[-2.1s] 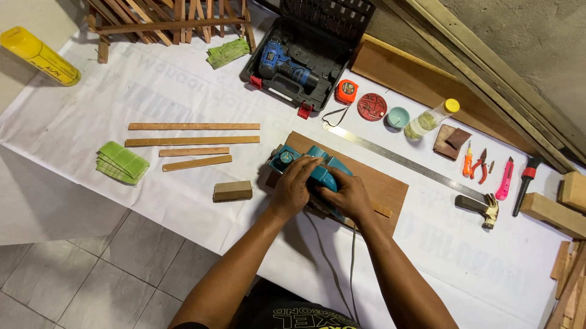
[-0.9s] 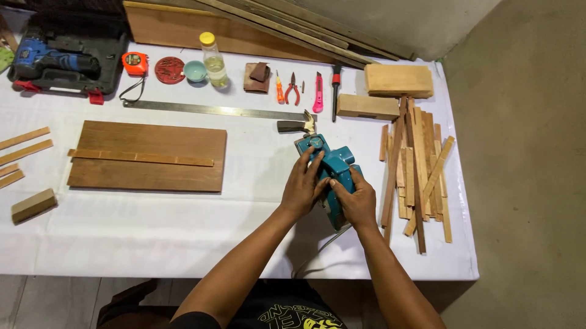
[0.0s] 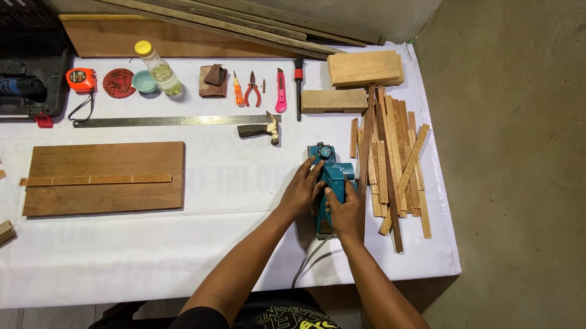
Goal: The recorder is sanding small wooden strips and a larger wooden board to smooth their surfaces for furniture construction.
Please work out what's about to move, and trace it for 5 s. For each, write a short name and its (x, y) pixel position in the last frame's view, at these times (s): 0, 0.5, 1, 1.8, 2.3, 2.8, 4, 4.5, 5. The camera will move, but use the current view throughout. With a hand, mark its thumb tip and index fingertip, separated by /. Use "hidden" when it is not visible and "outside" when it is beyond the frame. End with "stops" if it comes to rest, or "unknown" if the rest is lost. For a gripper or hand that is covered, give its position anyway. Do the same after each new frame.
thin wooden strip: (96, 180) (96, 180) (96, 180) (69, 194) (74, 192) (73, 181) (102, 181) stops
folded tan sandpaper: (6, 233) (6, 233) (6, 233) (6, 233) (6, 233) (6, 233) (19, 241) (17, 238) (81, 194)
left hand: (323, 183)/(321, 160) (326, 187)/(324, 164) (252, 186)/(252, 170) (121, 197)/(118, 183) (99, 192)/(101, 184) (86, 185)/(91, 177) outside outside (50, 199)/(54, 189)
right hand: (326, 188)/(336, 175) (333, 187)/(351, 169) (254, 178)/(258, 163) (136, 194)/(140, 180) (124, 193)/(124, 183) (118, 183)/(120, 173) outside outside (54, 198)/(61, 189)

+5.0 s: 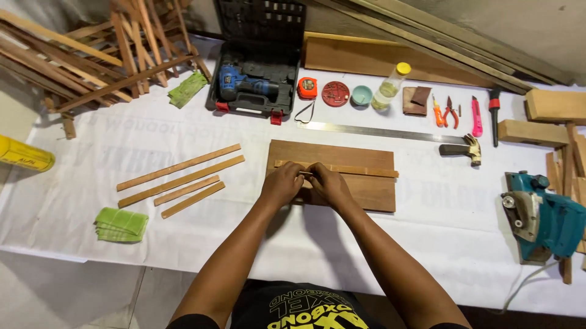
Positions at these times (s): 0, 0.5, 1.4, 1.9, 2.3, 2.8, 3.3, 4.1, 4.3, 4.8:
thin wooden strip: (337, 169) (330, 166) (318, 160) (320, 160) (323, 160) (319, 162) (323, 160) (316, 161) stops
folded tan sandpaper: (305, 177) (347, 168) (343, 160) (356, 163) (317, 160) (370, 168) (304, 158) (372, 167) (324, 164) (317, 162)
left hand: (303, 177)/(301, 169) (331, 183)/(325, 163) (308, 183)/(305, 158) (312, 185)/(307, 158) (306, 180)/(304, 158) (310, 190)/(300, 160) (291, 177)/(292, 157) (294, 183)/(289, 159) (289, 180)/(287, 159) (282, 178)/(283, 158)
right hand: (308, 177)/(311, 170) (355, 180)/(350, 165) (340, 175)/(339, 158) (352, 177)/(352, 161) (315, 175)/(314, 157) (364, 185)/(367, 166) (299, 174)/(302, 157) (358, 181)/(368, 164) (313, 181)/(322, 162) (311, 177)/(316, 160)

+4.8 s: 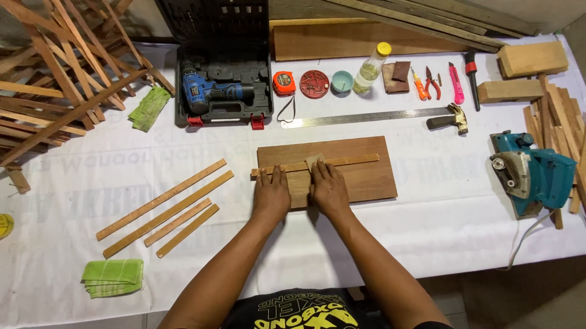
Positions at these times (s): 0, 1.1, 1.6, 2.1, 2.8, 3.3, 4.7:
folded tan sandpaper: (316, 164) (307, 167) (355, 162) (295, 167) (327, 163) (316, 165) (307, 168)
left hand: (284, 189)/(280, 168) (283, 191)/(278, 170) (280, 190)/(279, 168) (282, 192)/(277, 169) (280, 191)/(278, 169) (279, 188)/(279, 170) (333, 181)/(310, 162)
right hand: (315, 182)/(316, 163) (303, 186)/(306, 167) (346, 176)/(352, 159) (295, 182)/(295, 165) (323, 175)/(324, 160) (320, 181)/(316, 163) (342, 175)/(333, 161)

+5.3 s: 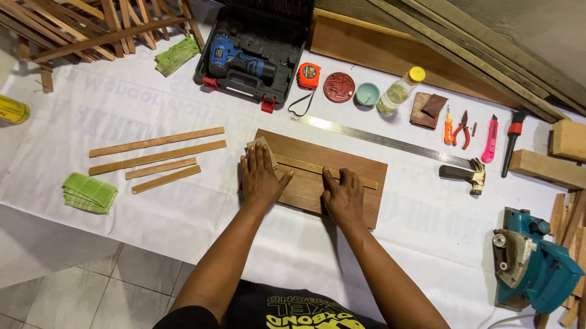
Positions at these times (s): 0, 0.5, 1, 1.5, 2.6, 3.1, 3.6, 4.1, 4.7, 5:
folded tan sandpaper: (261, 153) (302, 163) (264, 159) (306, 169) (282, 161) (292, 162) (305, 168) (261, 155) (305, 169) (252, 152)
left hand: (291, 170)/(262, 143) (321, 183)/(307, 156) (290, 175)/(269, 149) (322, 190)/(313, 163) (302, 184)/(289, 156) (313, 189)/(298, 157) (322, 193)/(313, 162) (286, 175)/(266, 145) (325, 196)/(313, 162) (278, 174)/(256, 144)
right hand: (329, 191)/(325, 168) (327, 184)/(329, 165) (332, 186)/(333, 167) (335, 188)/(336, 168) (339, 187)/(338, 167) (343, 188)/(343, 166) (342, 187)/(341, 167) (344, 187)/(346, 173) (348, 188)/(346, 172) (349, 191)/(349, 174)

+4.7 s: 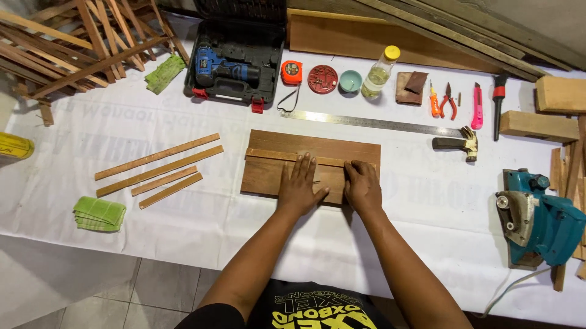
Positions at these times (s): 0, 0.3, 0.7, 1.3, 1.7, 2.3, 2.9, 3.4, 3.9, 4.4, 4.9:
folded tan sandpaper: (305, 164) (251, 155) (324, 161) (250, 153) (318, 159) (258, 152) (342, 161) (255, 157) (343, 163) (257, 157) (339, 160)
left hand: (329, 188)/(312, 157) (280, 173)/(255, 147) (343, 192)/(331, 157) (277, 175)/(254, 147) (339, 193)/(326, 155) (284, 177)/(262, 145) (354, 195)/(349, 159) (281, 180)/(259, 150) (354, 191)/(352, 160) (283, 180)/(261, 149) (348, 189)/(346, 157)
right hand: (349, 177)/(346, 162) (351, 180)/(349, 164) (350, 176)/(347, 161) (347, 178)/(346, 162) (355, 180)/(355, 153) (357, 177)/(353, 163) (359, 176)/(356, 160) (357, 174)/(355, 161) (356, 178)/(360, 151) (352, 178)/(353, 164) (357, 180)/(361, 157)

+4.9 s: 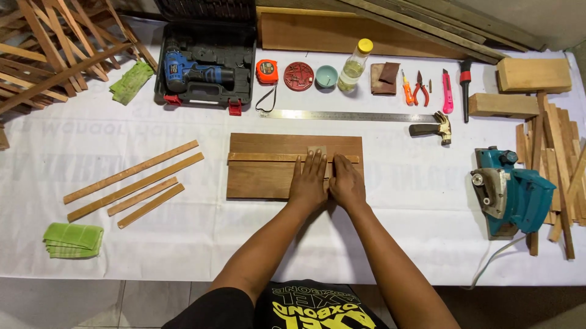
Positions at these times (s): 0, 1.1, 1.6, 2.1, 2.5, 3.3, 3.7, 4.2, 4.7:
thin wooden strip: (293, 158) (279, 159) stops
folded tan sandpaper: (317, 159) (264, 159) (341, 165) (267, 160) (334, 162) (261, 157) (340, 164) (256, 159) (338, 163)
left hand: (328, 186)/(323, 156) (255, 177)/(254, 155) (263, 189)/(260, 160) (258, 179)/(260, 160) (262, 192)/(253, 159) (252, 178)/(251, 157) (258, 189)/(251, 157) (246, 178)/(247, 155) (245, 183)/(250, 159)
right hand: (337, 177)/(337, 154) (255, 177)/(261, 159) (330, 180)/(337, 165) (260, 175)/(262, 157) (324, 176)/(329, 161) (256, 171)/(259, 156) (332, 178)/(336, 162) (249, 175)/(251, 159) (329, 178)/(333, 161)

